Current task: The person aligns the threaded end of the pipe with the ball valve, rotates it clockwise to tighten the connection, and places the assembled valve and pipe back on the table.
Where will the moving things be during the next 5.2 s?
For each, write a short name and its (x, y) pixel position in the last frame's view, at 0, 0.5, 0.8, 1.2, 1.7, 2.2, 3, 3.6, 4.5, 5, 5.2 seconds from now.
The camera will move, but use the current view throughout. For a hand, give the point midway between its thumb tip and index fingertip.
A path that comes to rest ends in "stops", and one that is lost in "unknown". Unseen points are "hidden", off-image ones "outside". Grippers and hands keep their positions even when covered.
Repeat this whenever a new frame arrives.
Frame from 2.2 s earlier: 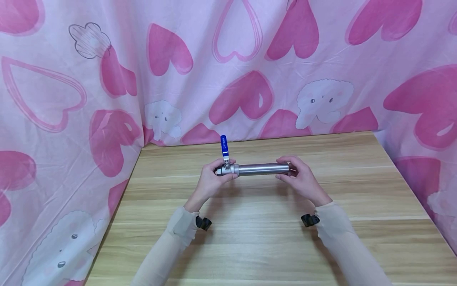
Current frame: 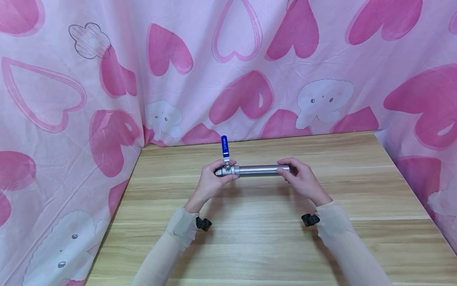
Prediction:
steel ball valve with blue handle: (227, 169) (228, 169) (228, 169) (229, 169) (230, 170) (230, 174) (230, 180) (225, 182) (218, 181) (216, 181) (214, 178)
threaded steel pipe: (264, 170) (264, 171) (265, 171) (266, 172) (267, 174) (265, 179) (259, 184) (253, 186) (244, 184) (242, 183) (240, 180)
left hand: (237, 170) (238, 170) (239, 171) (239, 171) (240, 172) (239, 177) (237, 184) (230, 187) (222, 187) (220, 186) (218, 185)
right hand: (280, 167) (280, 168) (280, 168) (280, 169) (278, 170) (272, 182) (266, 189) (261, 189) (252, 187) (250, 185) (248, 182)

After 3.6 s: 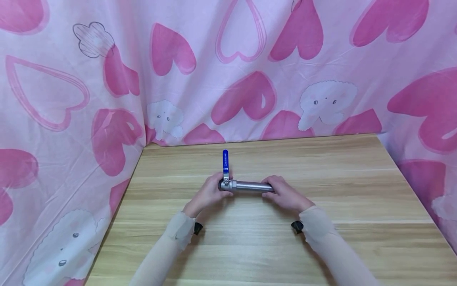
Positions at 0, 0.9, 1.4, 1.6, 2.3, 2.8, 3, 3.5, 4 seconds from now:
steel ball valve with blue handle: (226, 183) (219, 182) (217, 182) (215, 179) (214, 176) stops
threaded steel pipe: (255, 187) (246, 185) (243, 184) (242, 181) (241, 178) stops
left hand: (232, 187) (224, 187) (221, 187) (219, 186) (218, 181) (217, 177) stops
right hand: (263, 191) (253, 188) (251, 186) (249, 183) (250, 178) (252, 176) stops

